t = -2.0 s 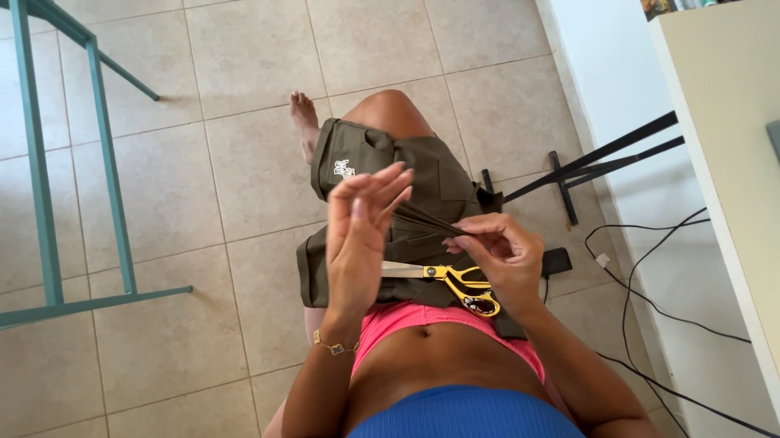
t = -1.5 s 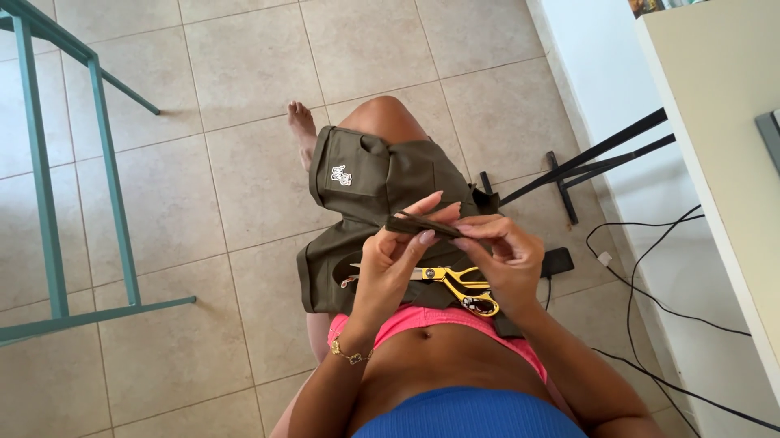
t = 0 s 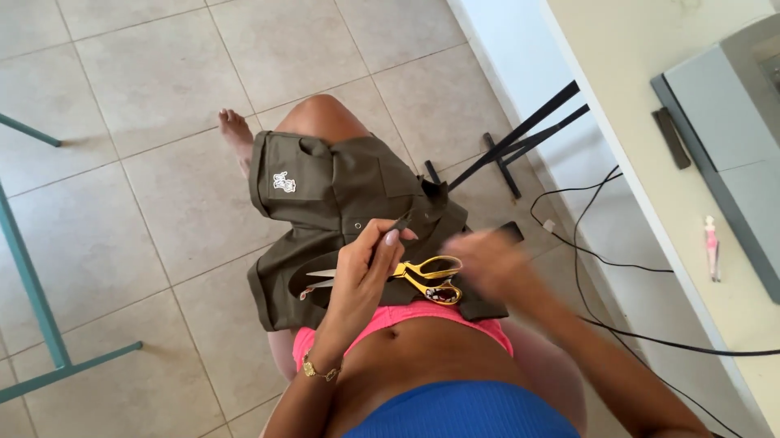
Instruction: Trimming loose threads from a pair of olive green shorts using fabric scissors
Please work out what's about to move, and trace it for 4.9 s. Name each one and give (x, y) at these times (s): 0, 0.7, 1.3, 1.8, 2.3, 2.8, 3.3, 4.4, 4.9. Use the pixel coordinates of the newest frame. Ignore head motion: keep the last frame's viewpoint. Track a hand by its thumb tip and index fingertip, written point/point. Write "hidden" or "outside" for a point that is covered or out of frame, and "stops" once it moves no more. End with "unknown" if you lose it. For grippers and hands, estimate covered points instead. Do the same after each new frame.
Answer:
gold-handled fabric scissors: (402, 273) (397, 275) (465, 247) (413, 227) (419, 230) (415, 231) (413, 229) (425, 222) (429, 223)
short olive fabric strip: (397, 227) (376, 226) (348, 228) (348, 242) (350, 236) (359, 234) (355, 238) (352, 254) (355, 245)
left hand: (393, 235)/(414, 238) (369, 237)/(385, 235) (339, 241)/(351, 233) (347, 252)/(361, 234) (339, 252)/(354, 229) (346, 256)/(360, 232) (345, 259)/(361, 236) (358, 269)/(366, 223) (356, 271)/(370, 227)
right hand: (454, 260)/(446, 257) (444, 300)/(411, 264) (460, 283)/(473, 244) (421, 251)/(451, 207) (426, 250)/(454, 207) (420, 252)/(446, 208) (427, 241)/(450, 204) (440, 226)/(462, 192) (442, 228)/(468, 192)

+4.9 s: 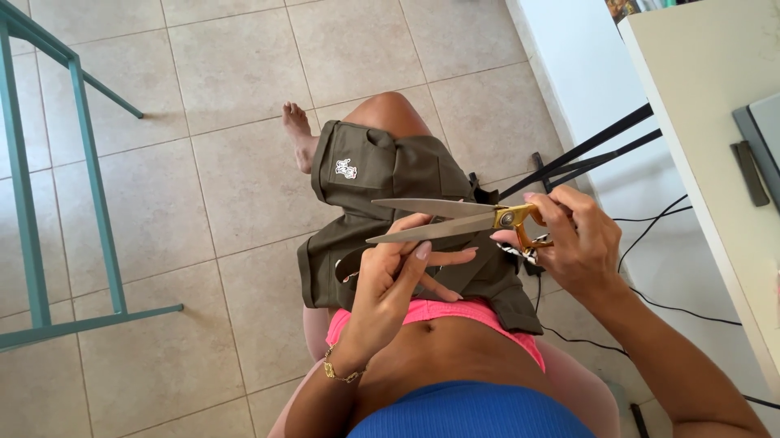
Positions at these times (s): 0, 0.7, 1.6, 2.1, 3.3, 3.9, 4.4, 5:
gold-handled fabric scissors: (497, 218) (501, 218) (530, 215) (499, 224) (496, 218) (535, 218) (512, 240) (475, 233)
left hand: (421, 252)/(440, 214) (420, 249)/(442, 219) (423, 244)/(446, 215) (423, 254)/(442, 226) (429, 251)/(448, 224) (401, 229)/(427, 214) (421, 235)/(429, 225) (416, 244)/(428, 247)
right hand: (501, 230)/(534, 196) (508, 224)/(539, 194) (512, 237)/(549, 195) (495, 240)/(527, 205) (496, 228)/(526, 202) (515, 261)/(545, 217) (498, 272)/(535, 233) (467, 250)/(503, 215)

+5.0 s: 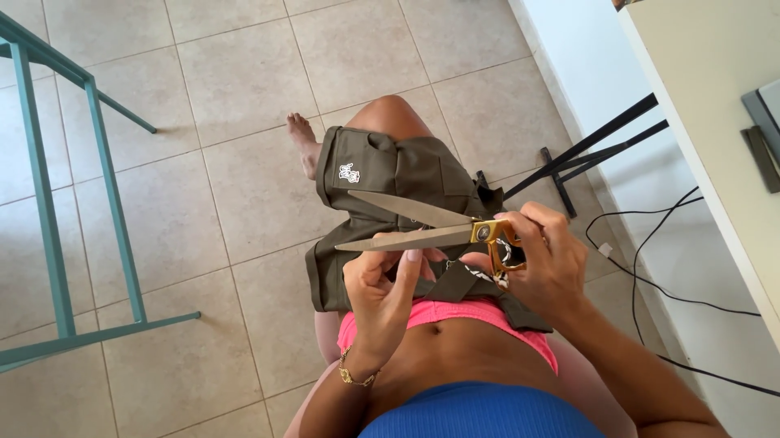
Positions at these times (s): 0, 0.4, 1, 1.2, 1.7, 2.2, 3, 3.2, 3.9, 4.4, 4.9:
gold-handled fabric scissors: (475, 232) (477, 232) (477, 225) (502, 219) (488, 231) (485, 234) (484, 234) (484, 233) (601, 233) outside outside
short olive fabric strip: (414, 241) (416, 238) (422, 239) (434, 233) (434, 224) (415, 241) (419, 238) (422, 240) (543, 171) (757, 146) (747, 159)
left hand: (414, 247)/(426, 249) (413, 246)/(423, 223) (415, 248)/(426, 225) (418, 245)/(433, 223) (417, 246)/(430, 217) (412, 244)/(435, 219) (422, 248)/(430, 223) (423, 254)/(432, 235) (542, 176)/(543, 168) (742, 190)/outside (757, 167)/outside
right hand: (468, 250)/(503, 214) (467, 251)/(503, 214) (470, 242)/(503, 213) (477, 255)/(516, 217) (470, 265)/(512, 220) (468, 263)/(510, 220) (477, 245)/(512, 215) (478, 244)/(510, 217) (566, 263)/(592, 238) (757, 326)/outside (757, 330)/outside

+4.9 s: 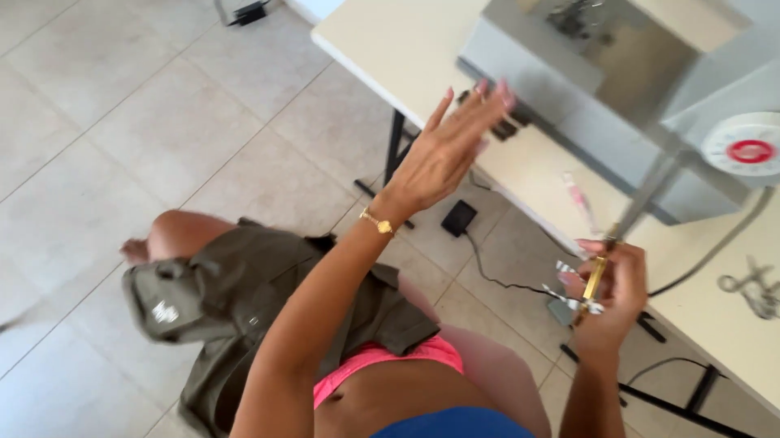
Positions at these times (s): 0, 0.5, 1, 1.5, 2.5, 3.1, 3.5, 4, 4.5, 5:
gold-handled fabric scissors: (612, 241) (430, 268) (333, 341) (305, 358) stops
short olive fabric strip: (487, 119) (487, 119) (487, 119) (487, 119) (464, 130) (321, 315) (315, 328) (308, 338) (290, 342) (285, 347)
long olive fabric strip: hidden hidden (188, 343) (296, 294) (250, 283) (262, 293) (252, 297) (272, 300) (255, 309) (252, 318)
left hand: (481, 135)/(504, 100) (261, 318)/(261, 317) (184, 325)/(202, 304) (292, 349)/(301, 364) (280, 334)/(290, 320) (305, 321)/(298, 307) (292, 329)/(286, 316) (298, 331)/(291, 319) (279, 336)/(268, 317) (278, 343)/(267, 322)
right hand: (563, 265)/(589, 253) (427, 307)/(439, 270) (367, 359)/(342, 323) (272, 344)/(249, 346) (463, 158)/(470, 133) (319, 332)/(322, 317) (308, 334)/(313, 320) (300, 339)/(305, 320) (306, 365)/(311, 352) (300, 374)/(308, 362)

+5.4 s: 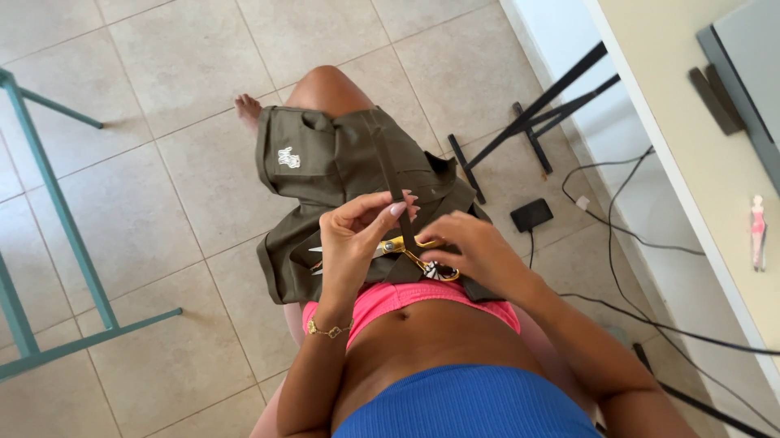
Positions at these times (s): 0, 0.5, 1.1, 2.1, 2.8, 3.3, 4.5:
gold-handled fabric scissors: (397, 246) (397, 245) (440, 249) (414, 259) (428, 270) (430, 275) (448, 277)
short olive fabric strip: (405, 224) (354, 219) (295, 202) (345, 282) (362, 289) (363, 290) hidden
long olive fabric strip: (392, 185) (352, 177) (306, 170) (374, 237) (386, 248) (388, 250) hidden
left hand: (409, 209)/(404, 193) (361, 194)/(355, 184) (318, 209)/(311, 191) (373, 263)/(357, 198) (384, 270)/(377, 219) (385, 272)/(380, 222) (416, 276)/(426, 266)
right hand: (421, 260)/(421, 242) (448, 265)/(415, 243) (470, 286)/(443, 239) (433, 314)/(425, 277) (438, 302)/(439, 286) (440, 306)/(443, 291) (474, 321)/(473, 294)

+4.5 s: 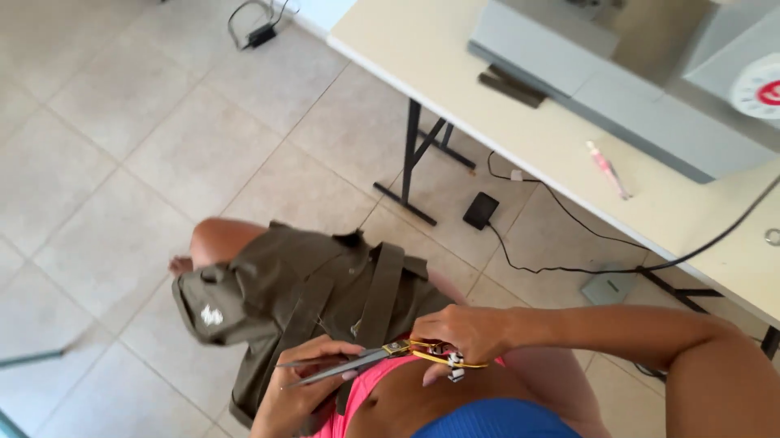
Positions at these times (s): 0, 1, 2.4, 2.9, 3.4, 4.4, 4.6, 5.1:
gold-handled fabric scissors: (392, 349) (485, 238) outside hidden hidden hidden hidden hidden
olive green belted shorts: (305, 304) (305, 304) (305, 304) (305, 304) (305, 304) (329, 299) stops
left hand: (356, 372)/(362, 356) (462, 218)/(473, 210) (389, 123)/(432, 120) (253, 173)/(275, 159) (309, 309)/(291, 298) (321, 328)/(331, 315) (320, 321)/(329, 310) (323, 324)/(340, 312)
right hand: (426, 384)/(421, 353) (496, 280)/(495, 264) outside unknown

